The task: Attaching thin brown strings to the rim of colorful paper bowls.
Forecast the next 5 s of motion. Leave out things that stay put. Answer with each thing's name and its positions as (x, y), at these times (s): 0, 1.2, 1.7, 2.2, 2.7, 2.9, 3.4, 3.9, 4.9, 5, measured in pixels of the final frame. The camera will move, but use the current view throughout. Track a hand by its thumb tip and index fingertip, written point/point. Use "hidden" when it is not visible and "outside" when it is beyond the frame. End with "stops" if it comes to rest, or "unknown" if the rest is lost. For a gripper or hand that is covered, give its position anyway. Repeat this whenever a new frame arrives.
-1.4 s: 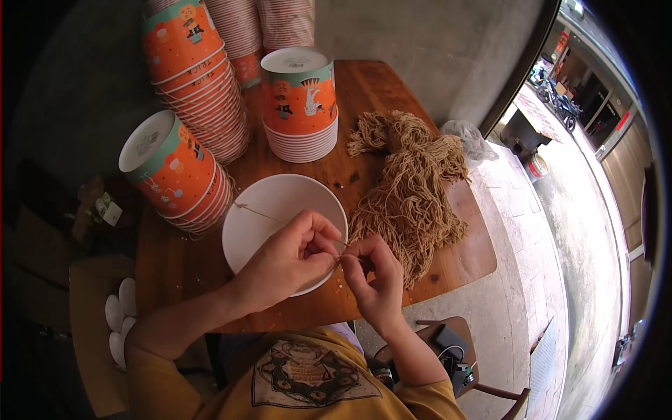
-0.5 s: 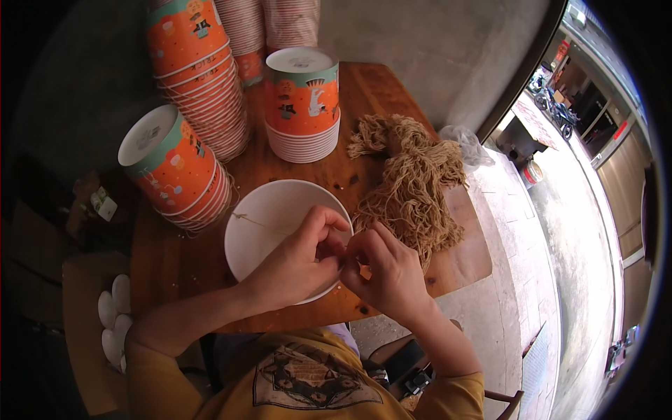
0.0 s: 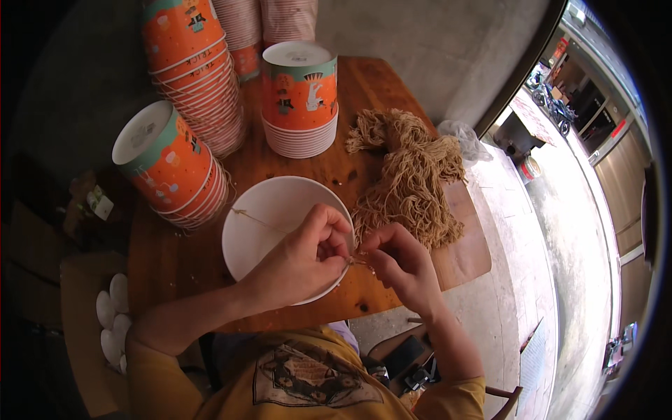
orange paper bowl with green band: (286, 231) (289, 231) (288, 232) (288, 233) (288, 234) (290, 235) (289, 238) (283, 236) (268, 228) (269, 229)
thin brown string: (351, 258) (345, 254) (346, 257) (347, 261) (344, 258) (346, 260) (345, 267) (330, 238) (292, 210) (292, 210)
left hand: (342, 260)/(343, 233) (332, 257)/(339, 233) (336, 261)/(340, 238) (331, 260)/(339, 237) (338, 261)/(342, 237) (334, 261)/(341, 246) (333, 266)/(338, 258) (287, 294)/(290, 283) (278, 269)/(267, 257) (278, 270)/(267, 258)
right hand: (363, 257)/(363, 252) (356, 263)/(358, 256) (353, 266)/(358, 259) (361, 269)/(365, 263) (344, 274)/(352, 257) (351, 271)/(358, 260) (351, 281)/(358, 275) (354, 258)/(348, 248) (304, 203)/(310, 202) (303, 203)/(309, 204)

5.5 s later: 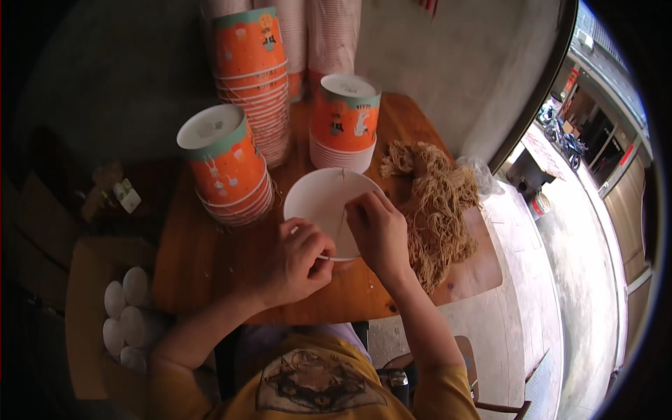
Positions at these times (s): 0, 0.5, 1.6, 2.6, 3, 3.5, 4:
orange paper bowl with green band: (331, 214) (221, 284) (223, 153) stops
orange paper bowl with green band: (346, 113) (346, 113) (346, 113) (363, 67) (316, 170) (300, 211) (298, 215)
left hand: (322, 261)/(326, 253) (176, 217)/(178, 192) (236, 203)/(230, 169) (325, 132)/(318, 109) (288, 202)/(296, 188) (284, 259)/(296, 236) (314, 319)/(320, 298)
right hand: (357, 210)/(358, 208) (286, 263)/(289, 262) (295, 164)/(300, 159) (407, 74)/(411, 65) (418, 211)/(418, 205) (405, 230)/(404, 225) (327, 314)/(329, 308)

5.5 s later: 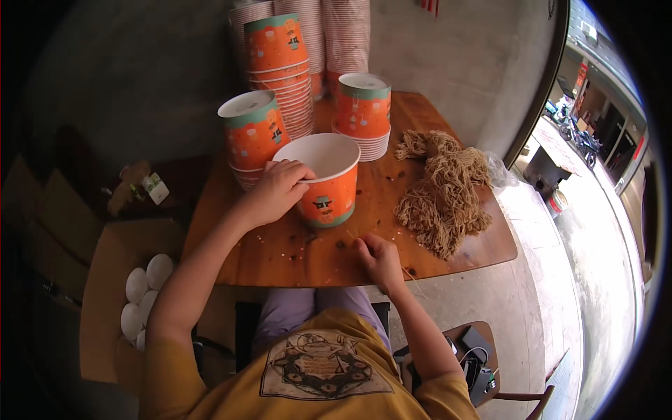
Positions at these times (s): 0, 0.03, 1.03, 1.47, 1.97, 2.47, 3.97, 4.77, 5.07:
orange paper bowl with green band: (318, 180) (318, 179) (332, 176) (345, 181) (334, 185) (328, 188) (324, 168) stops
thin brown string: (368, 247) (369, 247) (354, 251) (352, 250) (349, 248) (349, 250) (348, 198) stops
left hand: (303, 185)/(308, 179) (305, 185)/(311, 179) (305, 188)/(317, 181) (329, 185)/(341, 180) (320, 177)/(327, 168) (308, 183)/(320, 174) (340, 202)/(345, 186) (333, 200)/(334, 180) (333, 202)/(342, 175)
right hand: (359, 242)/(361, 245) (359, 242)/(361, 245) (355, 250)/(356, 252) (354, 251)/(357, 253) (353, 252)/(359, 255) (353, 254)/(355, 255) (351, 201)/(347, 206) (350, 196)/(356, 191) (348, 196)/(353, 190)

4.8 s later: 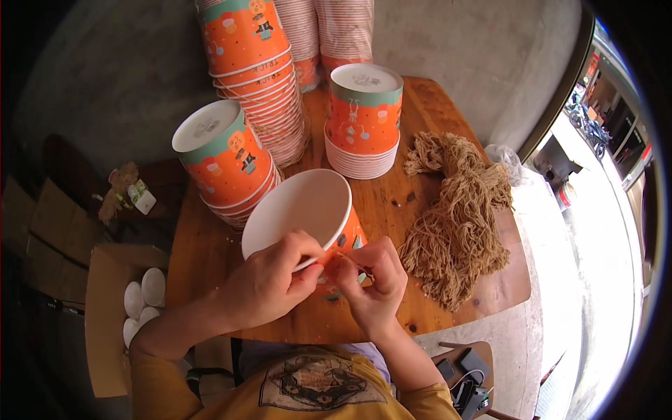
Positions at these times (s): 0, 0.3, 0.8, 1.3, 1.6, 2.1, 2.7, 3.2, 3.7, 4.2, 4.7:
orange paper bowl with green band: (304, 226) (303, 224) (302, 227) (316, 211) (308, 210) (316, 212) (316, 212) (319, 211) (320, 210) (321, 209) (326, 207)
thin brown string: (348, 260) (342, 264) (349, 265) (347, 249) (350, 238) (354, 246) (369, 238) (367, 244) (368, 240) (366, 240) (364, 244)
left hand: (317, 270)/(317, 251) (318, 273)/(329, 237) (337, 259)/(336, 259) (339, 246)/(345, 235) (336, 251)/(346, 227) (352, 236)/(358, 240) (365, 243)/(366, 252) (365, 240)/(370, 238) (359, 245)/(370, 224) (360, 250)/(378, 214) (356, 251)/(363, 232)
right hand: (340, 259)/(347, 257) (338, 260)/(343, 257) (347, 271)/(354, 267) (349, 259)/(352, 247) (345, 248)/(342, 248) (370, 250)/(372, 239) (389, 228)/(391, 218) (354, 257)/(360, 253) (379, 248)/(384, 234) (371, 245)/(379, 238) (371, 246)/(379, 240)

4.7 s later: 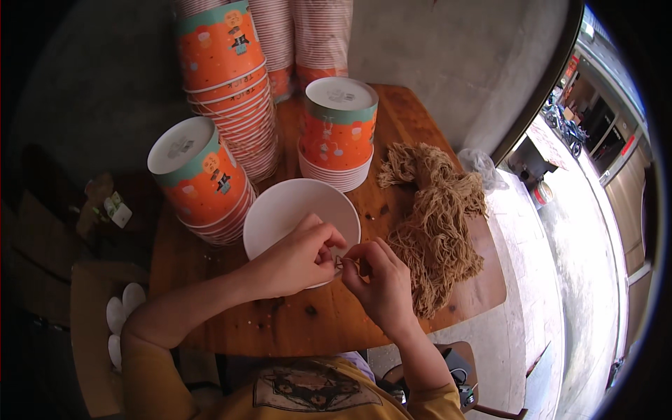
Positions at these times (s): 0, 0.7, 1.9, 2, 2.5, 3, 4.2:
left hand: (332, 268)/(338, 249) (324, 265)/(336, 247) (336, 262)/(337, 249) (341, 262)/(342, 248) (341, 276)/(347, 251) (330, 260)/(329, 257) (325, 262)/(324, 258)
right hand: (346, 263)/(354, 257) (347, 267)/(356, 264) (346, 264)/(341, 271) (347, 266)/(353, 263) (349, 268)/(352, 265) (351, 275)/(356, 273) (342, 289)/(351, 283)

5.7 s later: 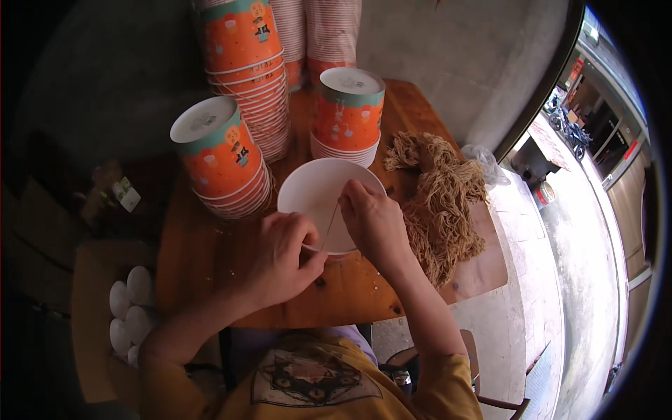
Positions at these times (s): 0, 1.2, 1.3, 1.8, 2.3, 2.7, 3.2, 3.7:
orange paper bowl with green band: (328, 208) (333, 199) (333, 199) (333, 199) (333, 196) (320, 198) (317, 199) (314, 196)
thin brown string: (333, 218) (386, 213) (381, 216) (389, 211) (390, 199) (369, 193) (353, 188) (358, 180)
left hand: (317, 253)/(314, 242) (372, 263)/(376, 221) (387, 265)/(387, 237) (383, 237)/(380, 232) (367, 233)/(361, 223) (316, 218)/(322, 208) (310, 217)/(319, 200) (321, 235)/(329, 221)
right hand: (346, 199)/(353, 198) (422, 201)/(405, 195) (409, 203)/(390, 197) (427, 214)/(430, 197) (423, 215)/(415, 217) (361, 236)/(361, 231) (339, 248)/(339, 238) (339, 250)/(337, 240)

